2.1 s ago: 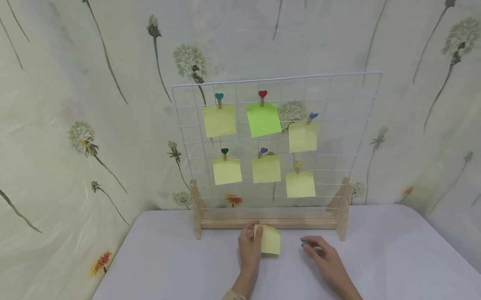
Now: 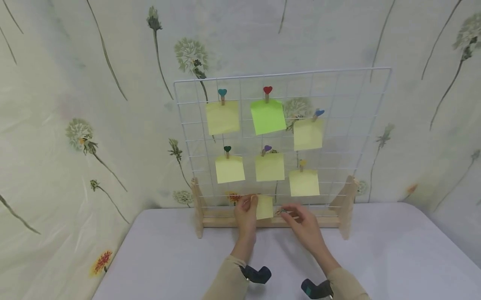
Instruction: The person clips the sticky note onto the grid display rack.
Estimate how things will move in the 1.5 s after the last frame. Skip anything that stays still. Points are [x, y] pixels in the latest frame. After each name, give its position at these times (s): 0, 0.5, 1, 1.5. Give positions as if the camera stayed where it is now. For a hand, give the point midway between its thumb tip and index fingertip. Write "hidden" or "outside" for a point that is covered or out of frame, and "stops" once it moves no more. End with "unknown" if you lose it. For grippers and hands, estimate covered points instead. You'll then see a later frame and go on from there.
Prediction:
small wooden clip with dark heart: [280, 212] [274, 199] [269, 196] [266, 194]
right hand: [289, 208] [282, 196] [279, 193] [277, 190]

